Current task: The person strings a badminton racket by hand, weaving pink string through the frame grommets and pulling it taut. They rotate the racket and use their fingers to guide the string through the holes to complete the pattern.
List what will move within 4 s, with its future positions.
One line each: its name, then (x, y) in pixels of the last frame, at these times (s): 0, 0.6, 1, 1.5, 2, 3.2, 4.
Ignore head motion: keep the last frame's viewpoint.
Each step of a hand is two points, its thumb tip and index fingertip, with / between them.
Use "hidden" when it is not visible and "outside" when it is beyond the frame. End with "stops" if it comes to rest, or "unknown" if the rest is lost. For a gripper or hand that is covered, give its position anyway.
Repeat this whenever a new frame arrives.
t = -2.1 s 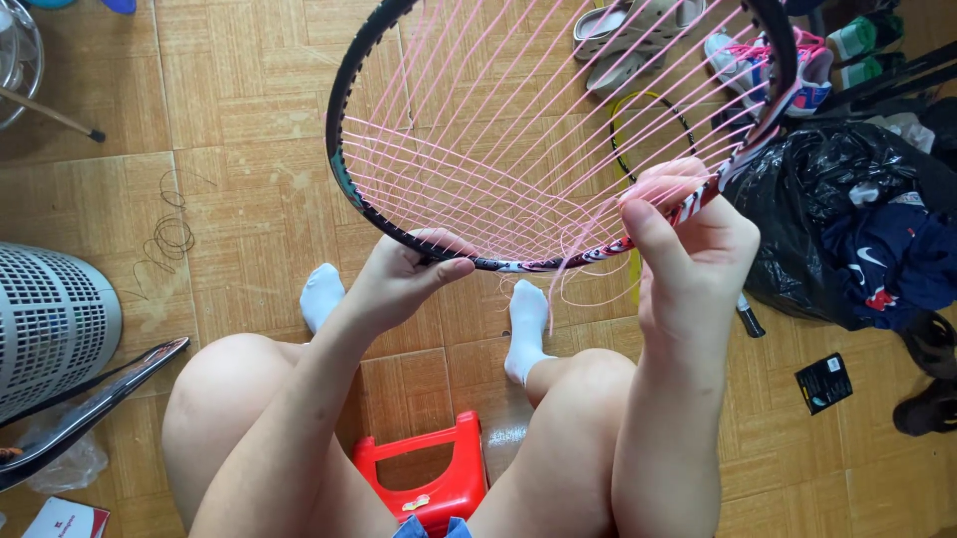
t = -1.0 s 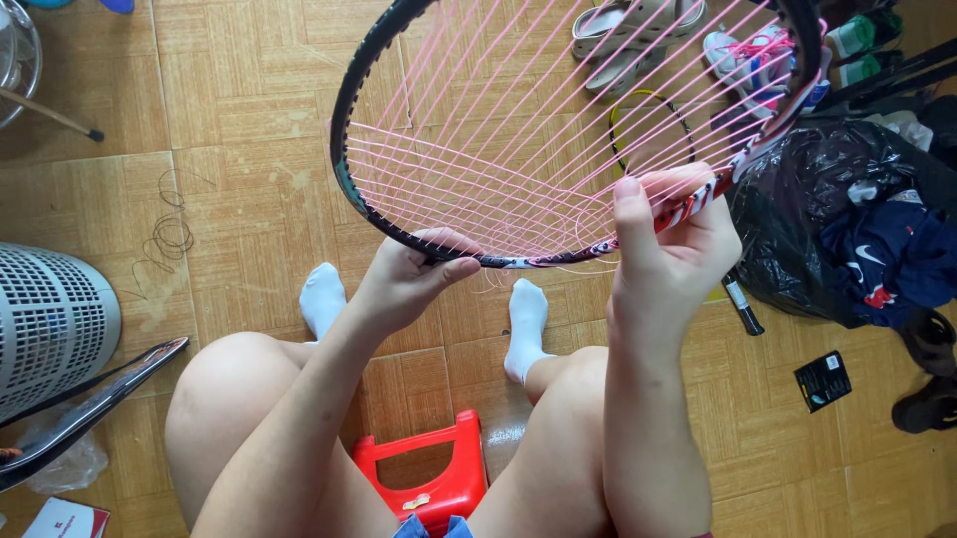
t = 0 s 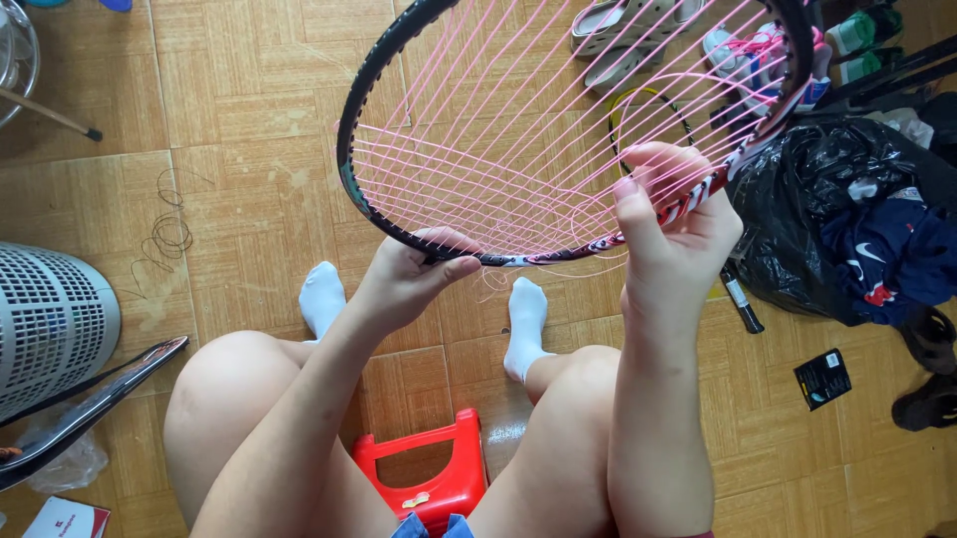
black and red badminton racket: (561, 117) (561, 114) (568, 117) (571, 120) (575, 127) (574, 126) (578, 136)
pink racket string: (616, 164) (602, 165) (597, 187) (609, 221) (608, 227) (596, 201) (608, 179)
right hand: (619, 185)/(636, 157) (619, 184)/(626, 159) (624, 204)/(622, 196) (643, 228)/(634, 221) (642, 249)/(628, 241) (617, 211)/(624, 207) (635, 167)/(645, 165)

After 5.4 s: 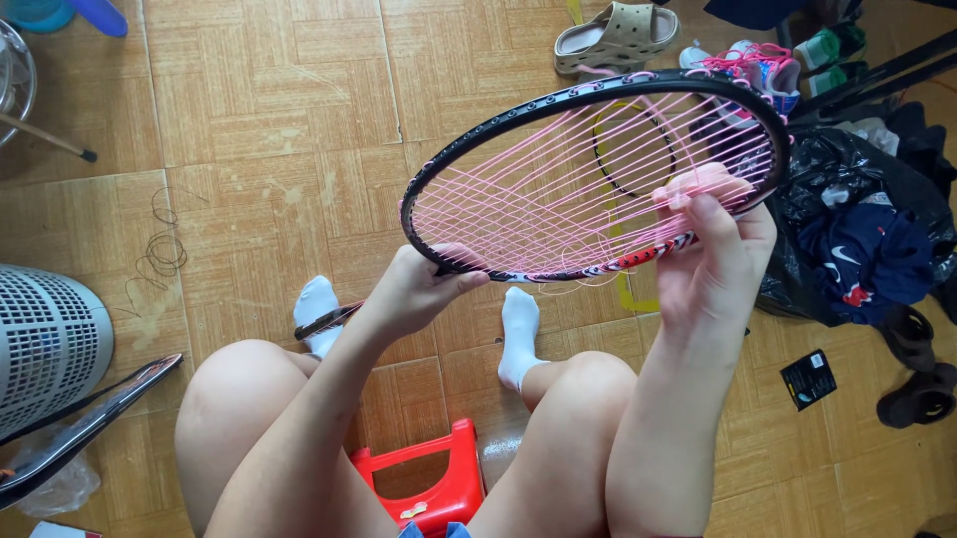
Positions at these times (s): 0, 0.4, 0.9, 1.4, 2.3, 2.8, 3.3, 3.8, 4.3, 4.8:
black and red badminton racket: (591, 179) (599, 184) (590, 190) (586, 186) (589, 175) (578, 157) (580, 163) (581, 161) (580, 159) (486, 102)
pink racket string: (665, 197) (685, 196) (683, 216) (701, 232) (674, 206) (678, 197) (681, 191) (675, 195) (665, 205) (602, 222)
left hand: (483, 280)/(482, 270) (487, 281)/(487, 269) (479, 286)/(481, 273) (475, 283)/(480, 270) (477, 282)/(479, 270) (474, 279)/(477, 269) (474, 279)/(477, 265) (475, 280)/(477, 268) (475, 281)/(477, 274) (458, 263)/(462, 253)
right hand: (698, 198)/(699, 189) (705, 212)/(706, 217) (709, 234)/(698, 232) (734, 240)/(691, 250) (685, 225)/(689, 217) (695, 198)/(730, 168) (697, 189)/(709, 183) (687, 196)/(703, 185) (680, 197)/(687, 189) (633, 225)/(631, 220)

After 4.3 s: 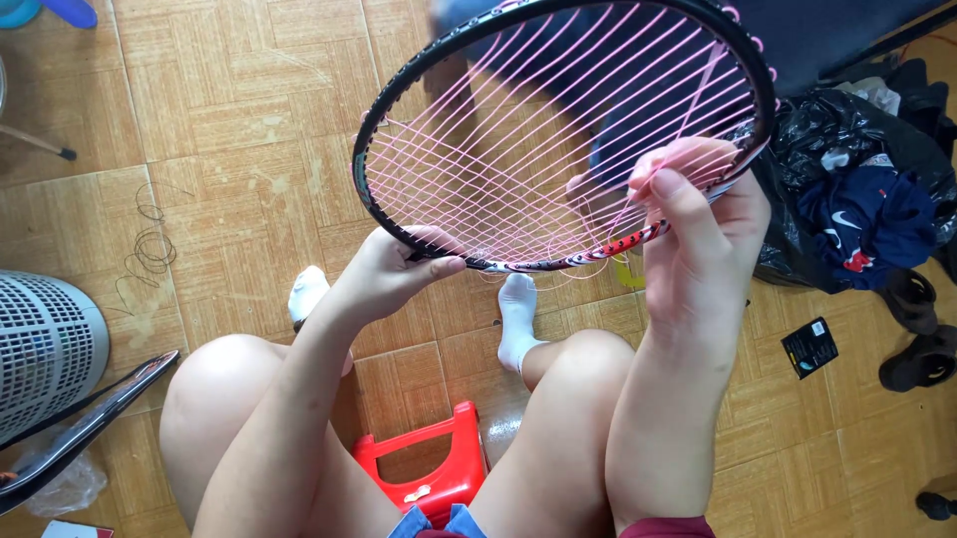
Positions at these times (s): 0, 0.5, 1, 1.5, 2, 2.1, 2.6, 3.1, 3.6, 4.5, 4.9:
black and red badminton racket: (559, 134) (464, 80) (482, 98) (540, 135) (551, 134) (562, 141) (572, 149) (578, 139) (586, 138) (583, 152) (573, 127)
pink racket string: (646, 179) (584, 200) (591, 198) (608, 194) (614, 193) (620, 190) (619, 195) (615, 195) (607, 214) (606, 182) (612, 153)
left hand: (460, 266)/(462, 260) (443, 249)/(446, 238) (461, 254)/(465, 241) (467, 269)/(476, 248) (469, 273)/(479, 257) (471, 275)/(479, 260) (470, 277)/(480, 259) (469, 273)/(478, 258) (470, 272)/(480, 255) (477, 268)/(482, 252) (474, 261)/(477, 251)
right hand: (660, 170)/(668, 162) (615, 202)/(614, 197) (707, 176)/(712, 148) (614, 221)/(623, 199) (620, 216)/(629, 193) (628, 210)/(641, 188) (625, 211)/(639, 192) (629, 216)/(635, 201) (628, 236)/(634, 220) (620, 175)/(636, 172) (611, 155)/(745, 121)

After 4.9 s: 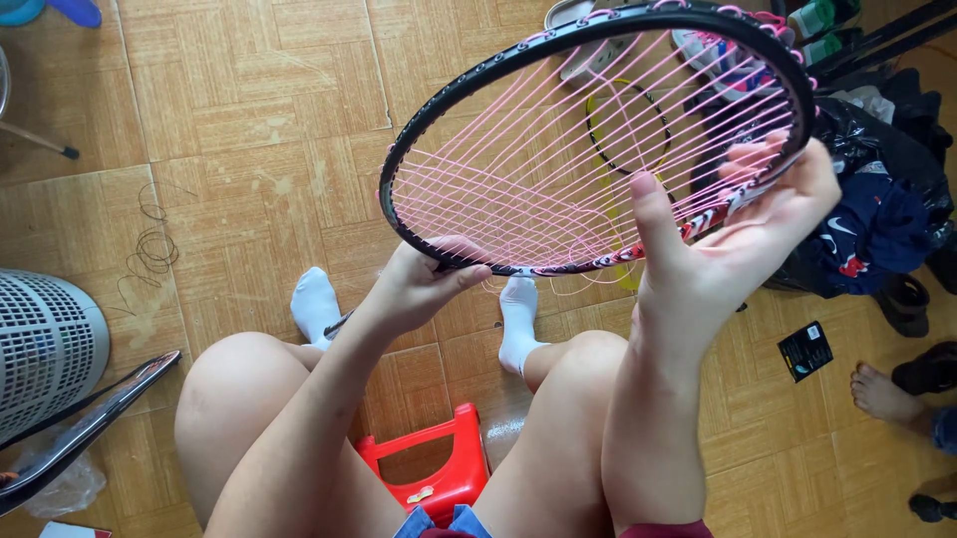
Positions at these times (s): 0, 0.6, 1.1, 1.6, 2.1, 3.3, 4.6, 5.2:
black and red badminton racket: (592, 146) (593, 151) (599, 150) (592, 150) (576, 152) (562, 153) (577, 171) (578, 164)
pink racket string: (634, 176) (643, 185) (610, 185) (615, 198) (594, 176) (578, 187) (567, 186) (566, 179)
left hand: (486, 275)/(489, 265) (487, 275)/(490, 266) (487, 275)/(490, 267) (486, 273)/(491, 264) (485, 265)/(487, 245) (490, 268)/(492, 266) stops
right hand: (634, 180)/(771, 149) (649, 188)/(669, 176) (619, 202)/(629, 189) (636, 209)/(635, 199) (604, 179)/(609, 175) (592, 188)/(589, 184) (580, 177)/(579, 180) (582, 187)/(578, 175)

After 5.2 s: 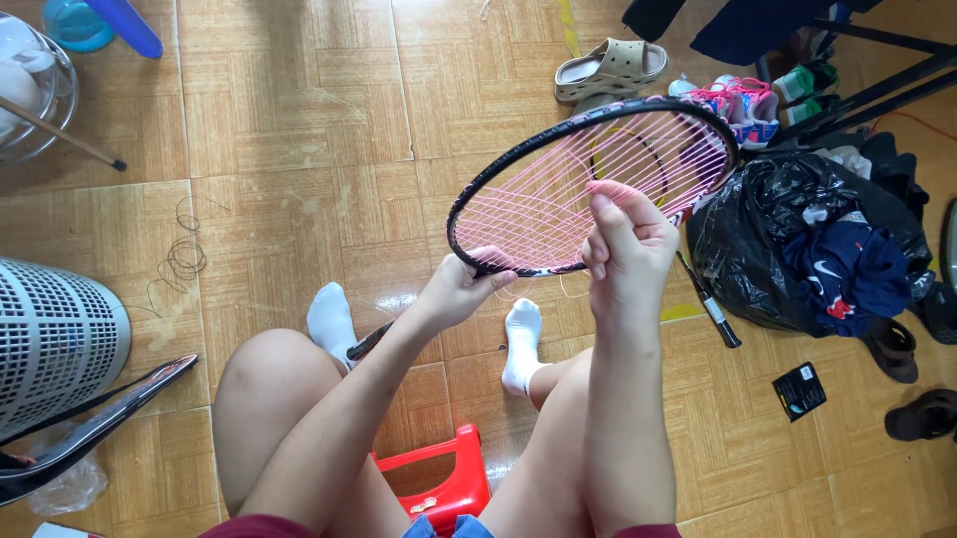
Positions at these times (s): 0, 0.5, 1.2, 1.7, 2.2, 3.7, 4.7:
black and red badminton racket: (591, 188) (592, 193) (591, 193) (597, 204) (578, 171) (604, 204) (608, 208)
pink racket string: (586, 191) (588, 208) (581, 206) (577, 203) (563, 200) stops
right hand: (600, 197)/(596, 189) (609, 206)/(600, 205) (595, 205)/(591, 209) (588, 191)/(596, 199) (589, 207)/(619, 181) (573, 199)/(572, 194) (579, 202)/(575, 200)

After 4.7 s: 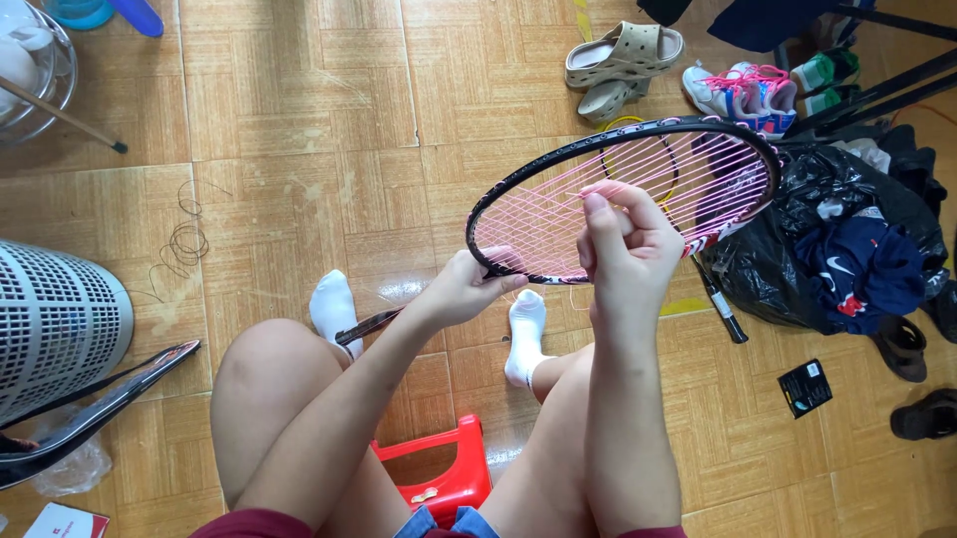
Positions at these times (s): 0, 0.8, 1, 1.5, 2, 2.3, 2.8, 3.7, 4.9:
black and red badminton racket: (621, 202) (623, 200) (625, 198) (623, 203) (625, 205) (626, 202) (627, 199) (638, 203) (649, 195)
pink racket string: (579, 197) (576, 206) (578, 206) (573, 199) (572, 195) (560, 200) (559, 205) (561, 202) (588, 197)
right hand: (593, 198)/(588, 195) (593, 205)/(593, 198) (593, 206)/(594, 199) (581, 200)/(586, 199) (581, 197)/(584, 190) (572, 200)/(571, 195) (572, 207)/(571, 199) (573, 208)/(589, 189) (602, 204)/(612, 190)

